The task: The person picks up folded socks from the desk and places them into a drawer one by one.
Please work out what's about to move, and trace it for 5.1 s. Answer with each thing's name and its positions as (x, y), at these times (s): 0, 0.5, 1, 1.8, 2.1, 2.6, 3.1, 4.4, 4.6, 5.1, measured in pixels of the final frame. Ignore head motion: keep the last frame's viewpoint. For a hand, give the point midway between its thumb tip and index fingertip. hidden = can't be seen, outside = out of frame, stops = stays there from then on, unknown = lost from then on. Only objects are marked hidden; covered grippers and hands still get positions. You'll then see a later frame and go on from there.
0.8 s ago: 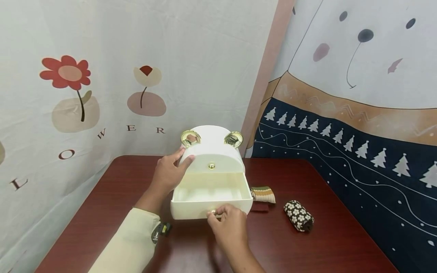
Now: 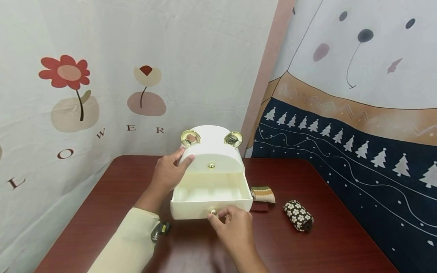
right hand: (205, 218) (223, 201) (238, 190) (256, 178) (256, 180) (254, 184) (253, 185) (250, 199) (246, 199) (246, 198)

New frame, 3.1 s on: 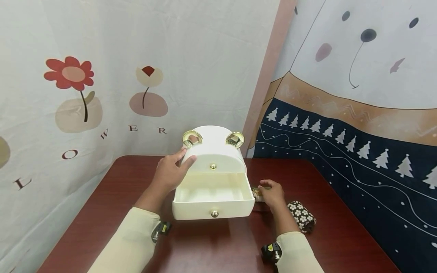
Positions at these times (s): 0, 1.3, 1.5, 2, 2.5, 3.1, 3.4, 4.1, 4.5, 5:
folded green, orange and maroon striped socks: (259, 197) (260, 202) (260, 202) (261, 201) (262, 197) (265, 186) (267, 183) (268, 176) (263, 171) (245, 174)
right hand: (254, 185) (251, 199) (248, 199) (248, 198) (251, 192) (257, 181) (260, 178) (261, 170) (255, 166) (238, 168)

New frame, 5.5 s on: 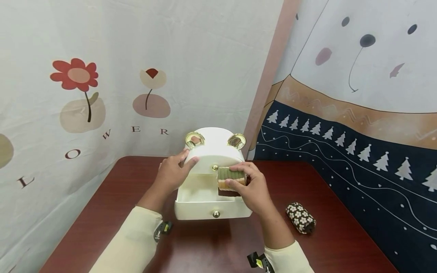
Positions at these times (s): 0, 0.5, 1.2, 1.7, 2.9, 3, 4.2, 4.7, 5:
folded green, orange and maroon striped socks: (231, 181) (224, 186) (211, 189) (210, 192) (215, 192) stops
right hand: (222, 176) (215, 182) (208, 187) (207, 189) (212, 187) (212, 187) (212, 207) (208, 215) (208, 216)

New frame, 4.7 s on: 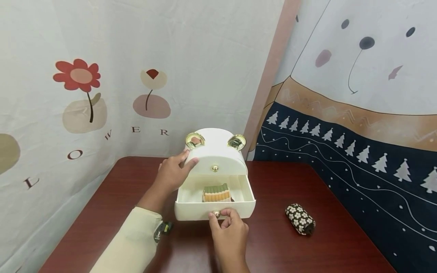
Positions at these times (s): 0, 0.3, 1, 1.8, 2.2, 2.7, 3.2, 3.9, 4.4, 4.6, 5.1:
cream rectangular drawer with gold knob: (216, 206) (215, 206) (214, 200) (213, 189) (213, 186) stops
left hand: (185, 153) (185, 154) (185, 153) (185, 154) (185, 154) (185, 154) (186, 154) (184, 163) stops
right hand: (207, 215) (208, 215) (205, 207) (205, 193) (205, 190) (205, 187) (205, 186) (205, 189) (203, 201) stops

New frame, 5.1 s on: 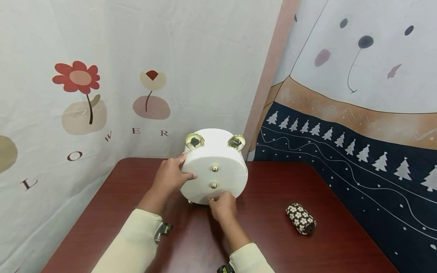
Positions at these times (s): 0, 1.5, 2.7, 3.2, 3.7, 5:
cream curved drawer with gold knob: (212, 199) (212, 211) (213, 218) stops
folded brown socks with white flowers: (301, 219) (301, 219) (301, 219) (301, 219) (301, 219) (295, 210)
right hand: (204, 205) (208, 225) (207, 233) (208, 235) (215, 226) (283, 209)

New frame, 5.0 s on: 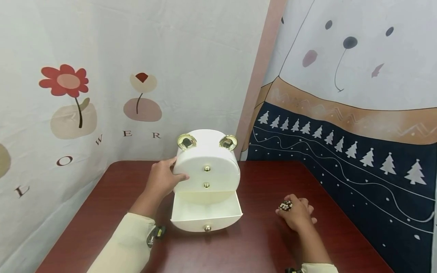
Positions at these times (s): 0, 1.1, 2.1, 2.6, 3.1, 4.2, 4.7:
folded brown socks with white flowers: (287, 207) (288, 214) (286, 217) (283, 217) (282, 217) (278, 216) (273, 207)
left hand: (175, 166) (178, 157) stops
right hand: (275, 207) (280, 215) (276, 213) (275, 210) (271, 212) (269, 211) (262, 202)

